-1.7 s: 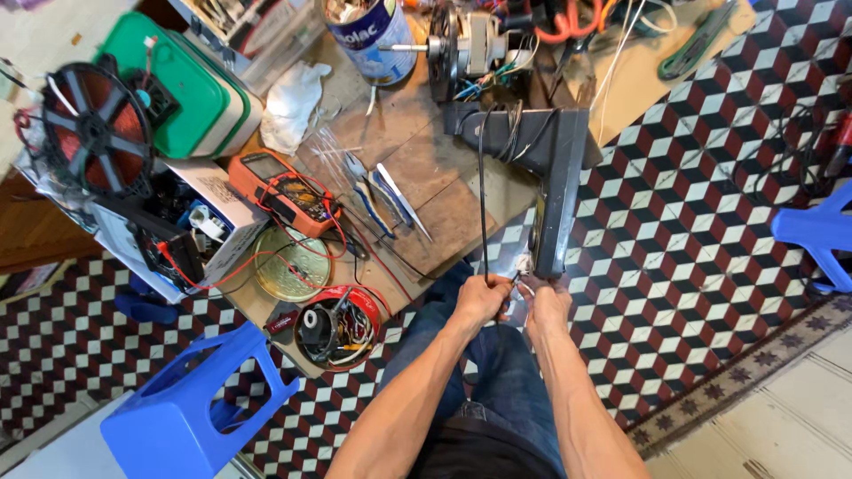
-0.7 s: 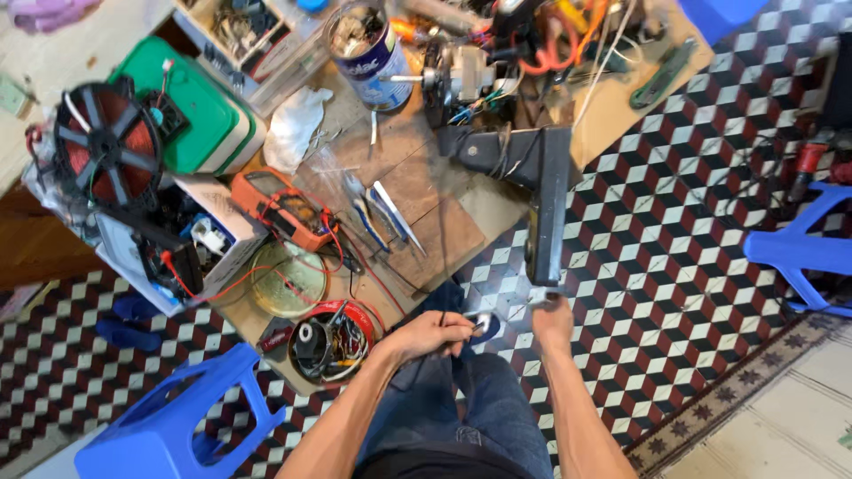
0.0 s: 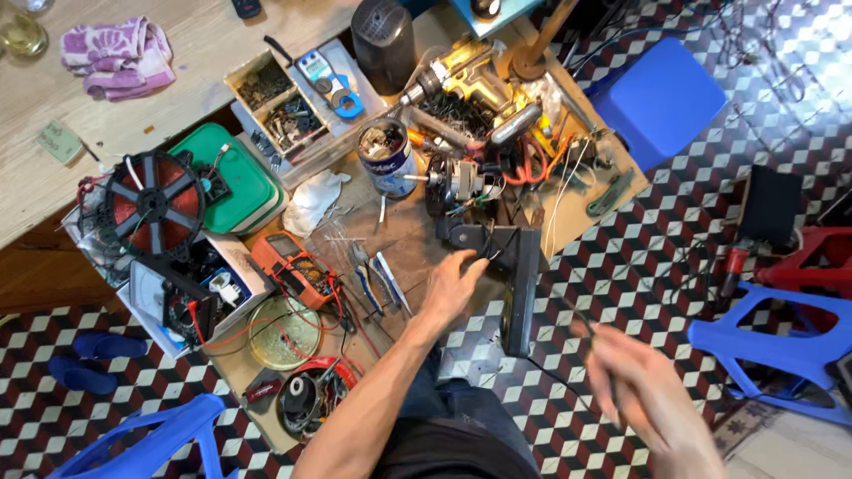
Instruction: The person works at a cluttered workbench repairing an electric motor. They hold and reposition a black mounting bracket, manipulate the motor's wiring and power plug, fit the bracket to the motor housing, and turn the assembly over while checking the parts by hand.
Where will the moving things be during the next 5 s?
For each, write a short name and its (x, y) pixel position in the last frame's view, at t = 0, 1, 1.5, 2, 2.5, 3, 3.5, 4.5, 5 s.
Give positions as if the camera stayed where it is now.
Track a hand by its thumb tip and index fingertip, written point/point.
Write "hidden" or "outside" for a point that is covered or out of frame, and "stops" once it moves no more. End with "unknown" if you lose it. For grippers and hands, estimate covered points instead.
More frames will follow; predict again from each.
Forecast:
black fan bracket with attached motor: (501, 247) (486, 237) (495, 247) (487, 249) (487, 247) stops
black power cord with white plug: (586, 326) (558, 272) (544, 246) (524, 225) (516, 237) (522, 254) (519, 255) (522, 256) (499, 247)
left hand: (484, 263)/(473, 251) (473, 240)/(467, 238) (471, 245)/(479, 240) (467, 245)/(462, 247) (478, 250)/(468, 250) (481, 250)/(473, 254) (468, 249)/(463, 249) (480, 259)/(468, 259) (475, 260)/(465, 254)

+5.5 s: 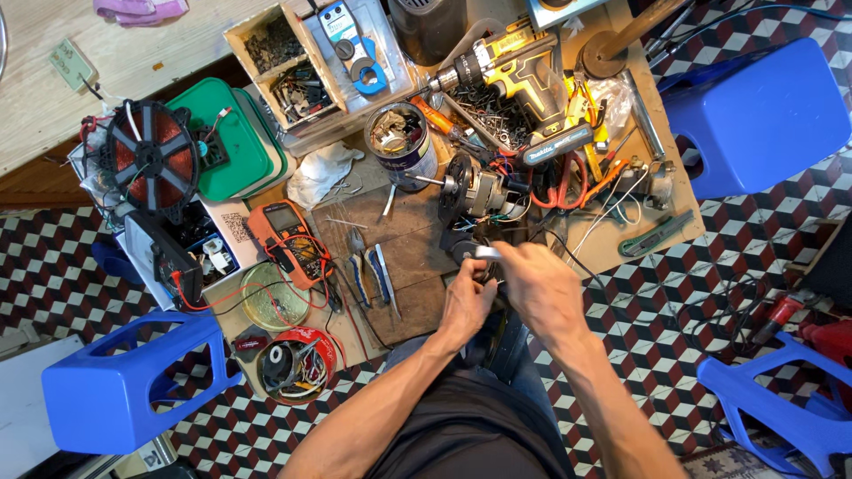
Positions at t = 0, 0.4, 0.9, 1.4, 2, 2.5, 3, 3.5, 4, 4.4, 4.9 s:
black fan bracket with attached motor: (479, 243) (473, 227) (466, 215) (502, 260) (508, 265) (508, 268) (494, 258) (491, 251) (491, 247) (498, 256) (499, 261)
black power cord with white plug: (487, 253) (484, 252) (481, 252) (478, 252) (474, 252) (468, 266) (474, 260) (484, 262) (490, 263) (497, 275) (493, 275)
left hand: (494, 284)/(483, 268) (495, 280)/(478, 268) (478, 265)/(470, 253) (479, 260)/(471, 258) (473, 250)/(469, 250) (467, 268)/(466, 275) (479, 276)/(475, 277) (485, 280)/(474, 274) (479, 272)/(471, 255) (486, 286)/(483, 263) (483, 280)/(475, 258)
right hand: (505, 267)/(500, 249) (478, 263)/(475, 253) (470, 266)/(463, 252) (488, 275)/(487, 266) (491, 284)/(486, 270) (487, 284)/(486, 266) (499, 276)/(503, 255) (503, 278)/(510, 271) (503, 274)/(512, 271) (509, 282)/(520, 286) (504, 289)/(513, 287)

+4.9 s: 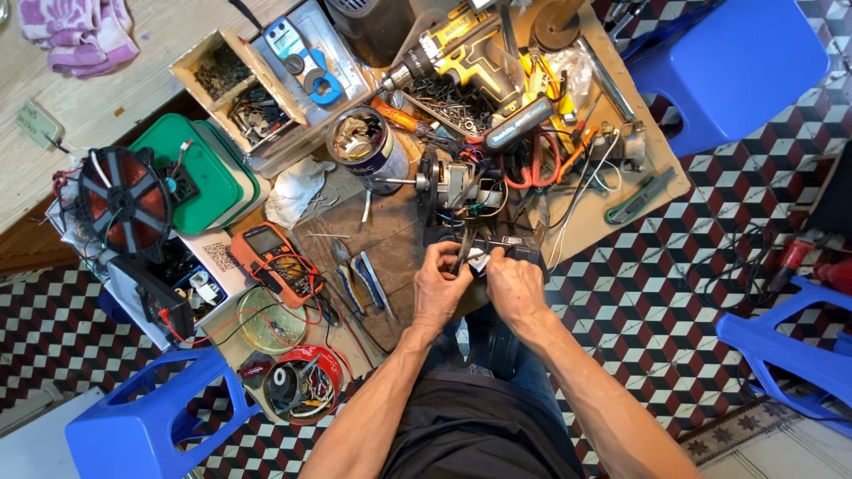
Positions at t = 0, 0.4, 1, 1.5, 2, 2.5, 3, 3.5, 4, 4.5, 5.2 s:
black fan bracket with attached motor: (482, 245) (492, 254) (489, 258) (485, 249) (481, 243) (489, 256) (491, 255) (493, 253) (500, 254) (498, 253) (493, 253)
black power cord with white plug: (478, 261) (493, 276) (471, 246) (475, 245) (480, 266) (515, 297) (646, 340) (525, 288) (556, 280) (543, 232) (554, 246)
left hand: (469, 267)/(457, 246) (473, 262)/(462, 242) (468, 255)/(463, 233) (468, 255)/(464, 236) (475, 252)/(470, 235) (474, 270)/(454, 230) (476, 276)/(459, 256) (481, 283)/(462, 251) (480, 275)/(470, 245) (478, 280)/(468, 244) (480, 282)/(468, 250)
right hand: (492, 272)/(501, 269) (507, 287)/(518, 289) (510, 266)/(512, 251) (503, 270)/(496, 264) (488, 271)/(489, 245) (512, 302)/(522, 265) (643, 337)/(648, 323) (522, 297)/(536, 278) (561, 242)/(555, 242) (549, 227)/(548, 237) (557, 244)/(564, 242)

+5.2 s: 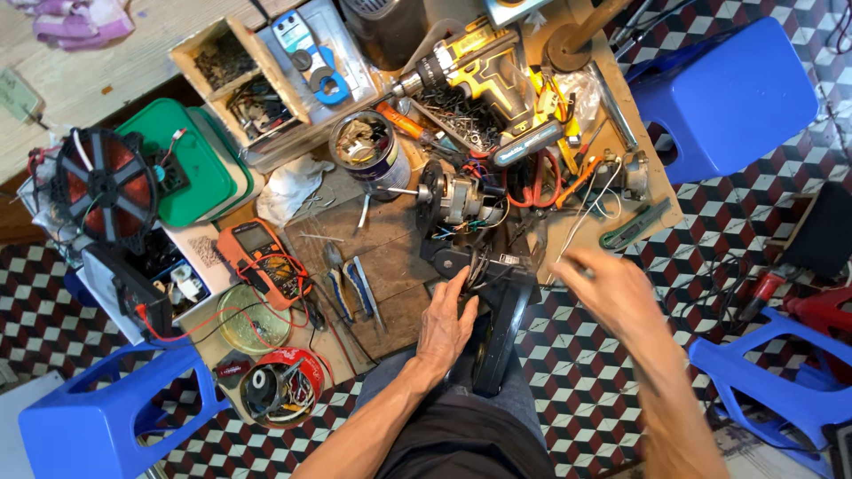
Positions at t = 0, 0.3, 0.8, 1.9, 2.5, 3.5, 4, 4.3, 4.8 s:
black fan bracket with attached motor: (490, 273) (491, 274) (493, 269) (489, 270) (480, 272) (468, 262) (469, 261) (473, 264) (477, 261)
black power cord with white plug: (552, 273) (651, 353) (757, 458) hidden hidden hidden hidden hidden hidden
left hand: (475, 301)/(466, 268) (477, 297)/(466, 264) (482, 300)/(452, 279) (446, 263)/(475, 267) (460, 263)/(482, 272) (452, 285)/(474, 285) (447, 275)/(443, 266) (434, 215)/(401, 198) (450, 188)/(416, 169)
right hand: (556, 272)/(561, 269) (668, 404)/(658, 390) (729, 458)/(722, 447) (524, 290)/(536, 266) (503, 290)/(527, 266) (465, 253)/(478, 239) (485, 259)/(495, 231) (523, 266)/(552, 246) (487, 287)/(506, 269)

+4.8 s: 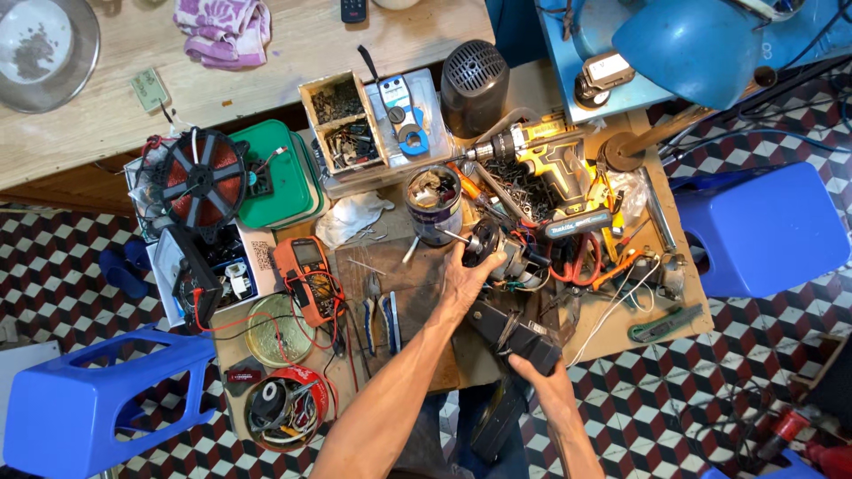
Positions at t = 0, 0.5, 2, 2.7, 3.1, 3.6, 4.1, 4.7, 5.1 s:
black fan bracket with attached motor: (511, 333) (548, 338) (550, 326) (557, 284) (536, 303) (534, 309) (537, 315) (535, 305) (532, 302)
left hand: (502, 259)/(471, 235) (477, 249)/(486, 236) (437, 303)/(428, 265) (402, 296)/(399, 277) (371, 288)/(363, 269) (395, 287)/(391, 261) (407, 295)/(387, 269) (441, 300)/(438, 298) (417, 306)/(409, 301)
right hand: (517, 360)/(535, 347) (541, 385)/(633, 349) (545, 377)/(546, 311) (569, 342)/(534, 298) (565, 343)/(517, 293) (560, 358)/(517, 297) (563, 359)/(519, 302) (551, 358)/(511, 301) (547, 355)/(507, 297)

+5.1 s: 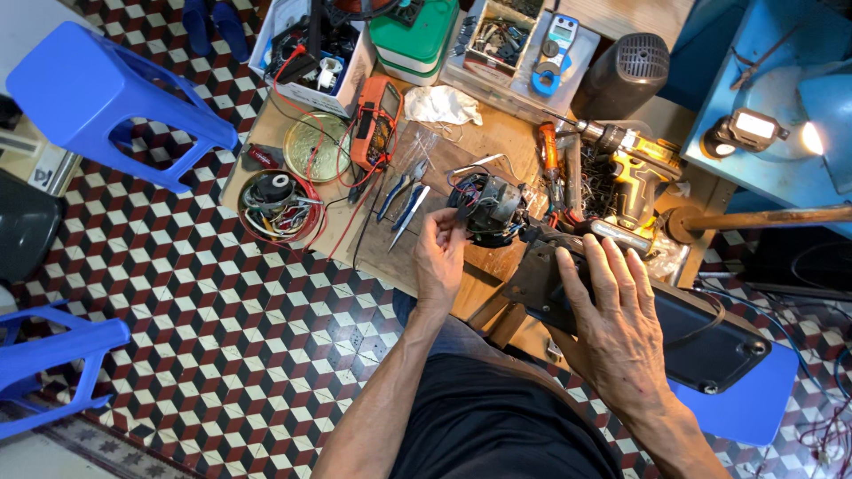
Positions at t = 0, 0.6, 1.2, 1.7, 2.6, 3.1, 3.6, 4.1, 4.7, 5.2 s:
black fan bracket with attached motor: (562, 279) (552, 262) (549, 263) (558, 268) (562, 268) (565, 274) (563, 275) (556, 275) (559, 294) (553, 290)
left hand: (462, 223)/(457, 216) (482, 229)/(478, 226) (451, 210)/(452, 207) (477, 236)/(473, 230) (504, 267)/(513, 273) (452, 228)/(458, 227) (458, 220)/(454, 203) (463, 218)/(464, 190) (442, 224)/(453, 201) (432, 230)/(447, 204)
right hand: (545, 322)/(562, 252) (543, 318)/(563, 238) (547, 320)/(566, 238) (552, 322)/(567, 242) (555, 324)/(574, 240) (554, 322)/(576, 243) (549, 329)/(579, 249) (545, 340)/(563, 276) (540, 355)/(529, 312) (540, 348)/(531, 304)

